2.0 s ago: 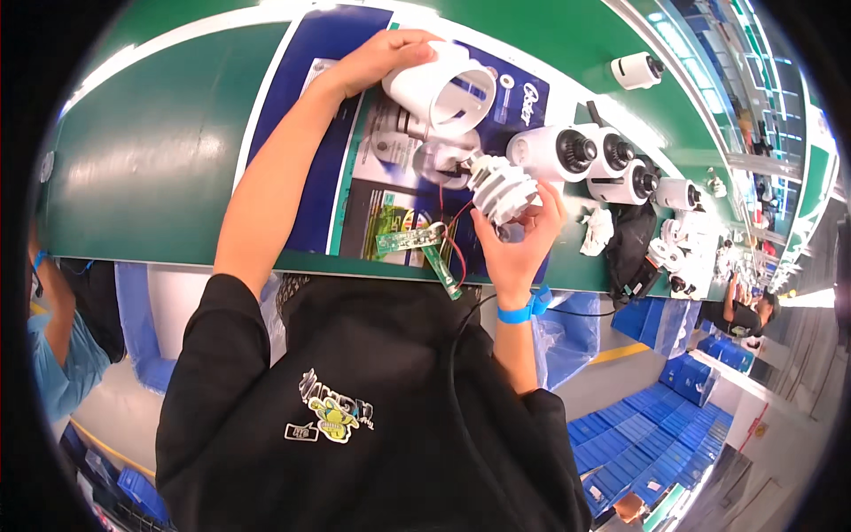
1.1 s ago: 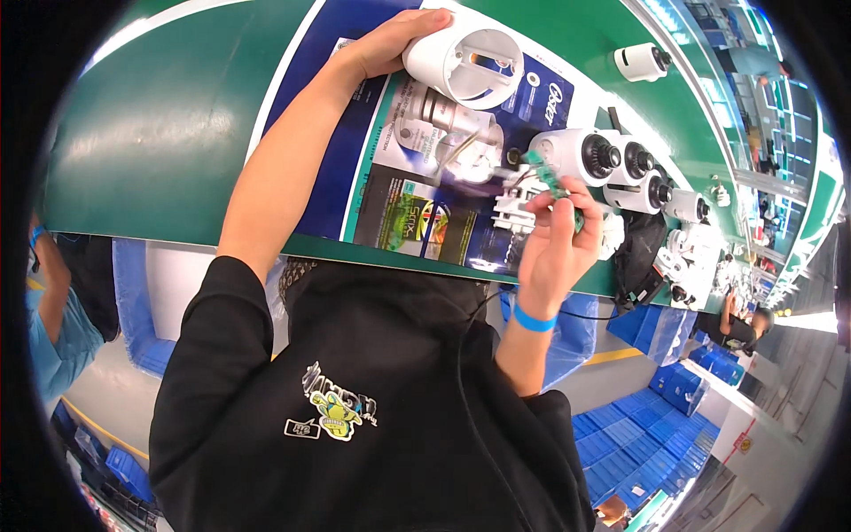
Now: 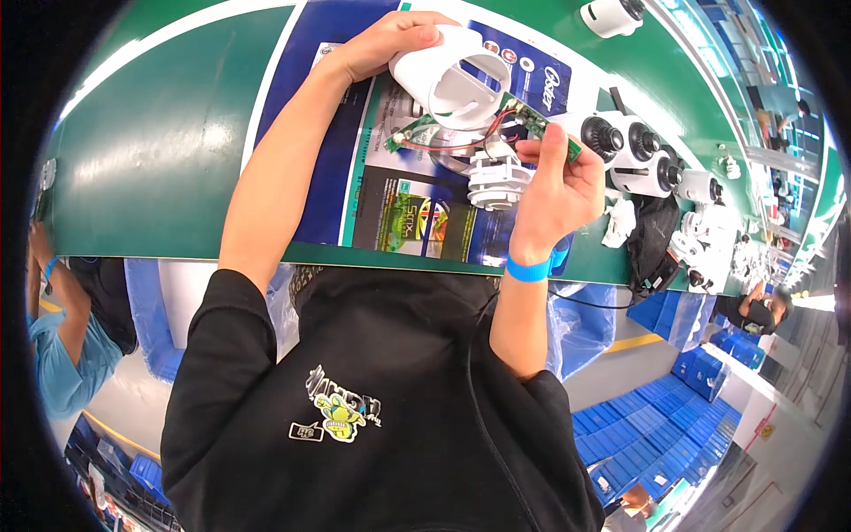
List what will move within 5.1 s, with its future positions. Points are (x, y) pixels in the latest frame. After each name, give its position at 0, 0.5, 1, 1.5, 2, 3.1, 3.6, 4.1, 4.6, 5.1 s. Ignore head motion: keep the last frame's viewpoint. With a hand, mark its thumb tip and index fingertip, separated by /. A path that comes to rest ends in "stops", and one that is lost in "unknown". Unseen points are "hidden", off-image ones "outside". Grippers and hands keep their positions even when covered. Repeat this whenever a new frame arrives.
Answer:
white motor assembly with wired circuit boards: (497, 178) (489, 174) (489, 178) (474, 169) hidden (458, 163) (449, 161) (442, 159) (451, 169) (458, 177)
left hand: (442, 38)/(461, 34) (445, 44)/(460, 34) (456, 62)/(469, 45) (464, 66)/(475, 49) (455, 69)/(476, 50) (424, 38)/(473, 38) (437, 39)/(465, 39) (422, 40)/(468, 39) (415, 42)/(466, 42) (444, 51)/(460, 45)
right hand: (551, 127)/(556, 133) (545, 113)/(551, 125) (502, 122)/(521, 109) (492, 102)/(513, 85) (443, 156)/(447, 148) (487, 127)/(506, 108) (465, 138)/(482, 129) (458, 146)/(471, 142) (437, 121)/(452, 118) (436, 112)/(434, 106)

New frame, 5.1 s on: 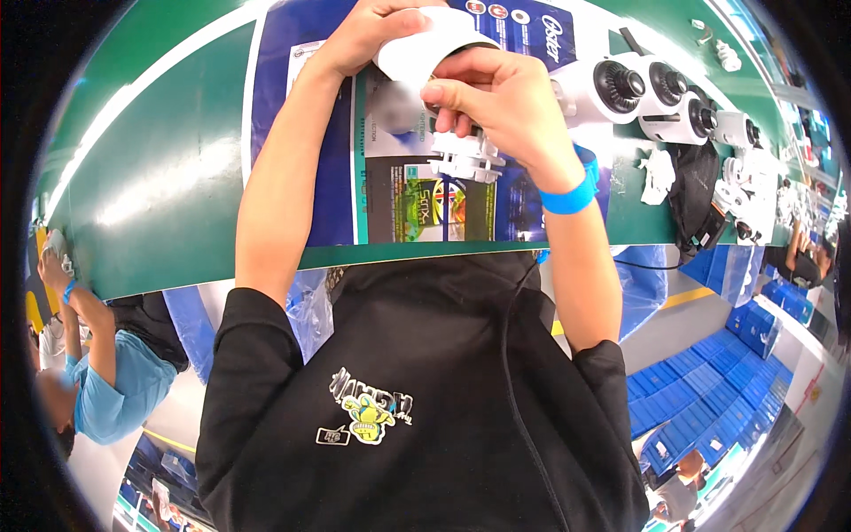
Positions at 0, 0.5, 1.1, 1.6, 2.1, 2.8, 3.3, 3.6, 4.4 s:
white cylindrical housing with black cap: (428, 43) (427, 48) (424, 42) (446, 37) (459, 58) (475, 45) (484, 28) (489, 23) outside
white motor assembly with wired circuit boards: (465, 153) (462, 150) (467, 146) (476, 141) (474, 150) (528, 108) (557, 75) (565, 56) (595, 42)
left hand: (421, 21)/(441, 11) (431, 22)/(447, 13) (355, 25)/(417, 5) (427, 16)/(439, 7) (424, 29)/(439, 13) (446, 34)/(452, 8) (442, 1)/outside outside (457, 15)/outside
right hand: (424, 89)/(423, 82) (433, 84)/(426, 84) (424, 74)/(421, 76) (442, 71)/(440, 72) (505, 161)/(535, 133) (488, 143)/(556, 73) (519, 103)/(596, 48) (577, 59)/(579, 42) (603, 48)/(606, 45)

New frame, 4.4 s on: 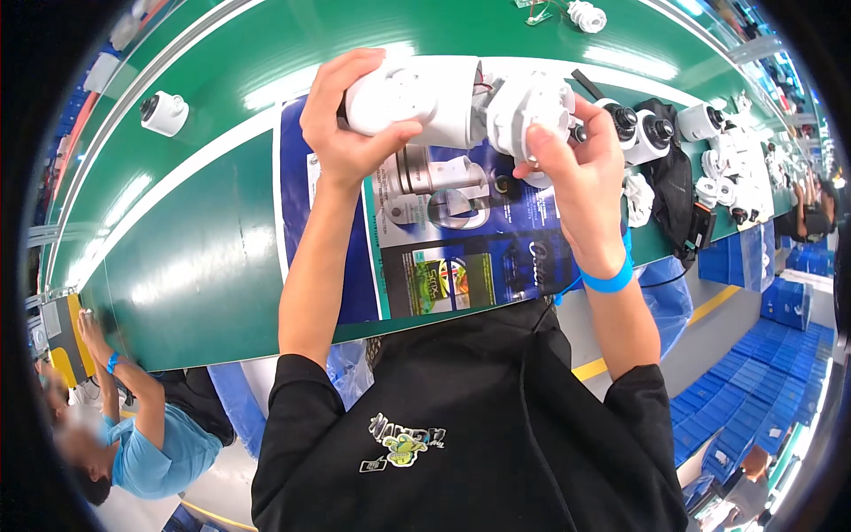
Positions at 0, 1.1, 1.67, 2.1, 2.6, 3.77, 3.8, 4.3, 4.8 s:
white cylindrical housing with black cap: (415, 101) (464, 142) (402, 168) (385, 141) (383, 137) (265, 54) stops
white motor assembly with wired circuit boards: (528, 116) (479, 95) (443, 158) hidden hidden hidden hidden hidden hidden
white cylindrical housing with black cap: (559, 149) (559, 149) (559, 149) (559, 149) (559, 149) (559, 149) (559, 149) (534, 177) (331, 117)
left hand: (424, 126)/(372, 61) (380, 98)/(388, 24) (464, 201)/(470, 121) (459, 171)/(447, 105) (451, 125)/(422, 90) (492, 37)/(471, 31) (524, 61)/(503, 59) (528, 181)/(524, 152) (331, 121)/(322, 103)
right hand: (530, 123)/(544, 109) (447, 170)/(521, 80) (415, 203)/(457, 120) (419, 201)/(463, 123) (414, 194)/(471, 122) (424, 215)/(422, 200) (426, 220)/(424, 207) (583, 190)/(552, 170) (384, 33)/outside

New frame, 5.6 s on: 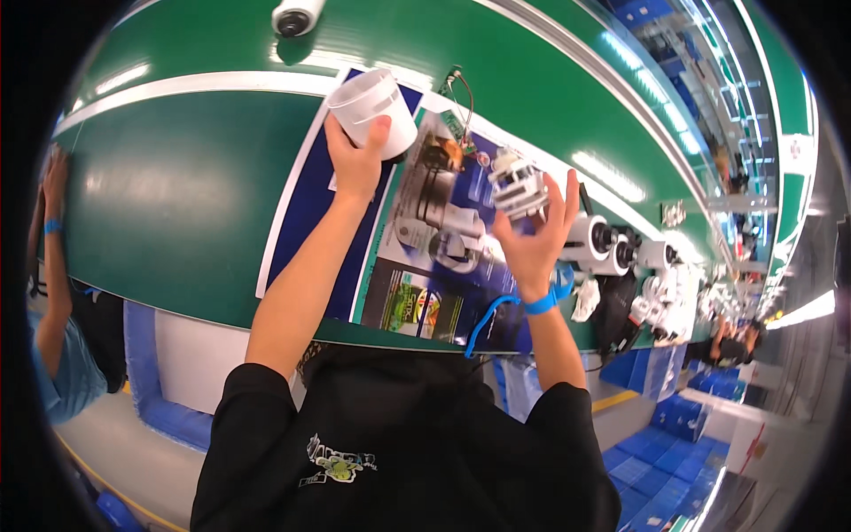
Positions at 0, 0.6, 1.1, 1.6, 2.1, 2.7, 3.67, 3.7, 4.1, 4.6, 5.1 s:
white cylindrical housing with black cap: (374, 116) (393, 140) (409, 154) (378, 130) (383, 129) (406, 148) (447, 227) (448, 226) (452, 223) (446, 217) (438, 204)
white motor assembly with wired circuit boards: (517, 186) (542, 166) (626, 60) (537, 240) (513, 254) (503, 257) (469, 262) (470, 262) (470, 263) (472, 267) (451, 256)
left hand: (388, 119)/(354, 99) (415, 150)/(375, 112) (427, 170)/(393, 126) (381, 127)/(361, 106) (392, 139)/(371, 98) (416, 189)/(395, 113) (424, 242)/(463, 198) (425, 243)/(464, 198) (435, 241)/(463, 197) (433, 241)/(459, 192) (421, 229)/(451, 181)
right hand: (499, 215)/(544, 174) (525, 188)/(578, 178) (605, 74)/(659, 83) (522, 263)/(561, 242) (495, 285)/(495, 276) (483, 232)/(492, 222) (527, 237)/(525, 229) (529, 236)/(526, 228) (523, 235)/(520, 231) (521, 238)/(518, 232) (506, 217)/(505, 213)

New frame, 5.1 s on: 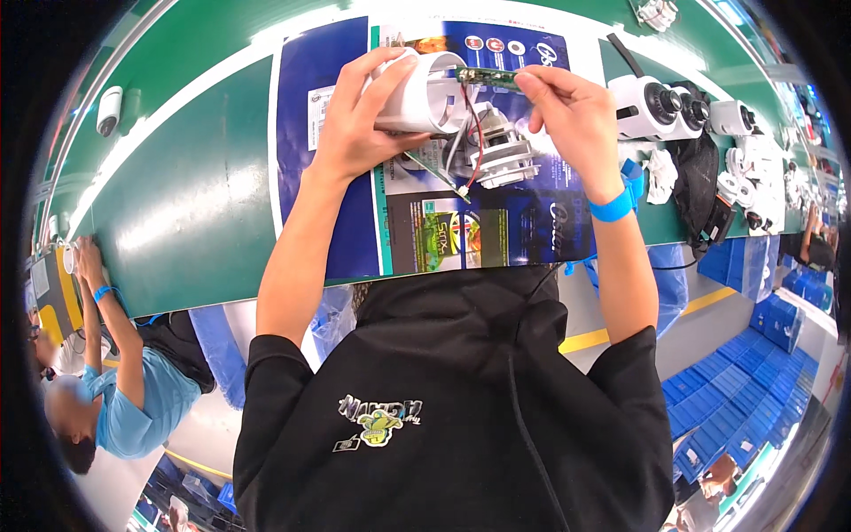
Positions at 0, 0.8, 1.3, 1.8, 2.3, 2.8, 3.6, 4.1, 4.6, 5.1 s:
white motor assembly with wired circuit boards: (499, 153) (484, 114) (489, 154) (504, 143) (518, 132) (500, 132) (499, 133) (504, 124) (500, 125) (485, 157)
left hand: (424, 129)/(418, 61) (424, 132)/(434, 69) (407, 141)/(414, 60) (405, 140)/(412, 56) unknown
right hand: (518, 82)/(517, 80) (470, 150)/(462, 134) (485, 75)/(477, 81) (443, 108)/(447, 104) (439, 108)/(445, 106) (431, 127)/(444, 122) (439, 134)/(448, 122) (442, 127)/(447, 118) (426, 125)/(413, 128) (421, 118)/(415, 123)

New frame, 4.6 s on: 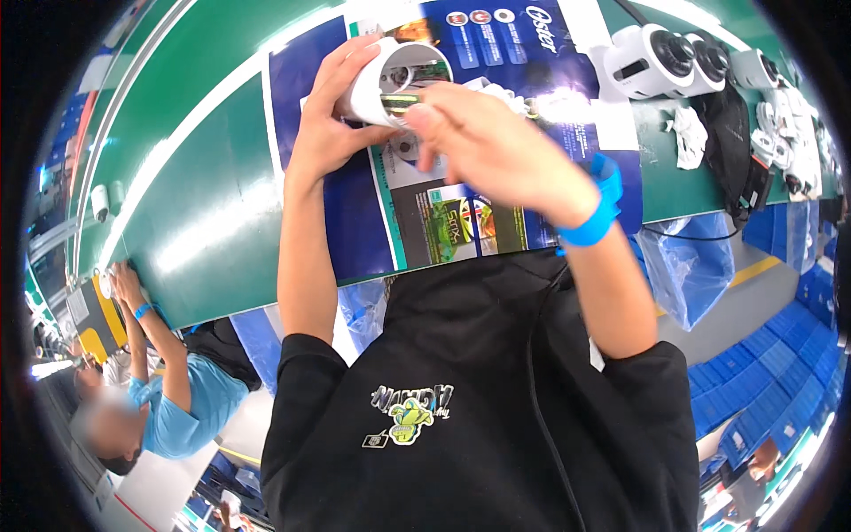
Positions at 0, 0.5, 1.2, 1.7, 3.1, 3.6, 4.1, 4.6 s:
white cylindrical housing with black cap: (395, 82) (397, 84) (400, 78) (393, 79) (407, 89) (465, 131) stops
white motor assembly with wired circuit boards: (495, 98) (486, 135) (484, 111) (484, 111) (463, 102) (477, 78) (458, 91) (468, 98)
left hand: (397, 129)/(382, 48) (408, 128)/(397, 50) (409, 121)/(383, 43) (407, 123)/(385, 47) (430, 130)/(412, 61) (466, 182)/(415, 55) (474, 142)/(521, 35) (459, 133)/(505, 57)
right hand: (403, 115)/(398, 118) (404, 107)/(402, 112) (471, 107)/(504, 43) (446, 62)/(455, 58) (482, 142)/(437, 66) (444, 175)/(481, 67) (451, 179)/(481, 74) (446, 176)/(481, 76)

